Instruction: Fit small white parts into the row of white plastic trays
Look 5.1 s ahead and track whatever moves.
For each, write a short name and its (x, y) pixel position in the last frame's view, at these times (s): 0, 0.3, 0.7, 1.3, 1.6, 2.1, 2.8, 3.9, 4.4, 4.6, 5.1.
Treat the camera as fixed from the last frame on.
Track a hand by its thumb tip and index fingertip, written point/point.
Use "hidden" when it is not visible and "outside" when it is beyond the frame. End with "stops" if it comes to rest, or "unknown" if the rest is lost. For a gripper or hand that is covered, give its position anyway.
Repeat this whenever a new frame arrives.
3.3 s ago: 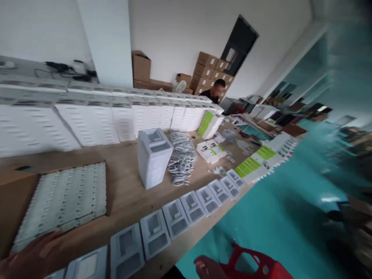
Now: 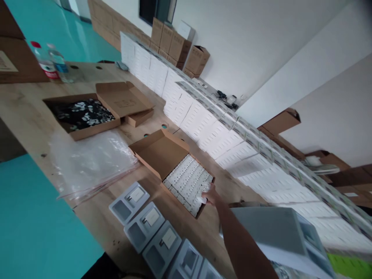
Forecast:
bunch of white plug chargers: (203, 198) (203, 197) (202, 197) (158, 225) (147, 244) (165, 239) (159, 269) outside outside outside outside
white plug charger: hidden hidden hidden hidden hidden hidden hidden outside (211, 276) stops
right hand: (202, 193)/(208, 183) (198, 192)/(208, 184) (205, 194)/(210, 190) (178, 206)/(179, 197) (202, 190)/(201, 175) (169, 237)/(173, 211) (196, 268)/(195, 257) outside outside outside outside

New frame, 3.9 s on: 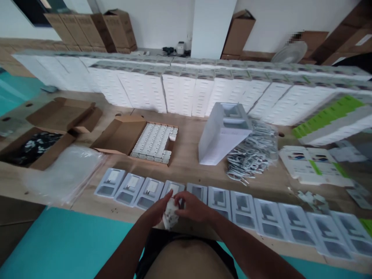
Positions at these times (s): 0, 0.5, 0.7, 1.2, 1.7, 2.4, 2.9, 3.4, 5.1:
bunch of white plug chargers: (170, 215) (187, 220) (191, 219) (214, 231) hidden hidden hidden hidden hidden
white plug charger: (174, 202) (196, 192) stops
white plug charger: hidden hidden (193, 209) (220, 194) stops
white plug charger: hidden hidden hidden hidden (251, 235) (246, 203) hidden hidden (285, 208)
bunch of white plug chargers: hidden hidden hidden hidden hidden hidden (167, 159) (160, 156) (330, 252)
left hand: (173, 190)/(179, 203) (189, 208)/(194, 208) (192, 209)/(198, 206) (217, 208)/(219, 213) (253, 211)/(249, 210) (259, 242)/(256, 230) (197, 256)/(188, 239) (142, 251)/(147, 244) (322, 228)/(318, 231)
right hand: (180, 212)/(177, 205) (202, 197)/(197, 191) (198, 210)/(196, 206) (224, 201)/(222, 196) (264, 244)/(261, 237) (255, 208)/(249, 203) (178, 168)/(173, 158) (167, 162)/(161, 148) (328, 250)/(311, 233)

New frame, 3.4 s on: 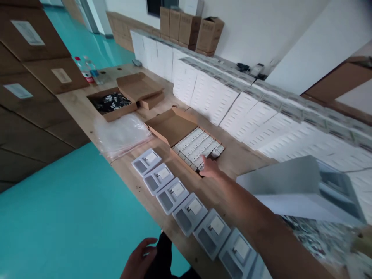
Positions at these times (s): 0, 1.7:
bunch of white plug chargers: (201, 164) outside
left hand: (157, 248)/(158, 241) outside
right hand: (204, 173)/(203, 156) outside

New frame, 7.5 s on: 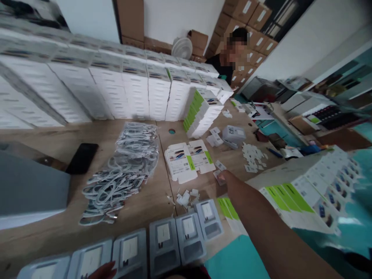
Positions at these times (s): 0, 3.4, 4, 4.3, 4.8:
stack of small paper leaflets: (220, 178) (215, 162) (154, 256) hidden hidden
right hand: (215, 166)/(216, 168) (212, 162)/(210, 162) (163, 257)/(155, 234) unknown

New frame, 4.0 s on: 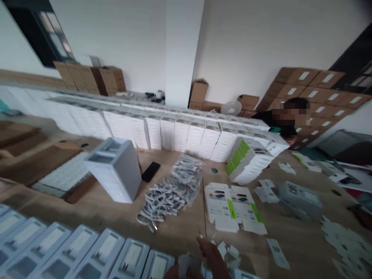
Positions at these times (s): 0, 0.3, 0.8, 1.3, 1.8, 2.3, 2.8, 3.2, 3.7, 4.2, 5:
stack of small paper leaflets: (189, 266) hidden hidden hidden outside outside outside outside outside outside outside

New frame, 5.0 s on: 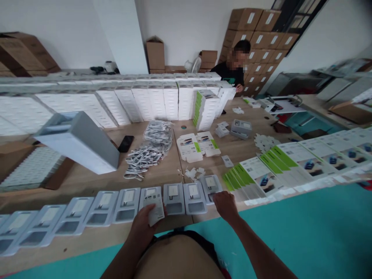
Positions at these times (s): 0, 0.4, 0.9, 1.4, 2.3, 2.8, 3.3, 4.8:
stack of small paper leaflets: (160, 205) (160, 205) (156, 207) (159, 197) (162, 198) (165, 201) (163, 210) (147, 207)
small paper leaflet: hidden hidden (164, 200) (171, 197) (194, 201) hidden hidden (196, 195)
right hand: (216, 198)/(216, 201) (173, 205)/(176, 204) (173, 198)/(166, 199) (173, 197)/(173, 199) (197, 204)/(197, 205) (179, 200)/(181, 198) (179, 202)/(172, 203) (176, 201)/(177, 203)

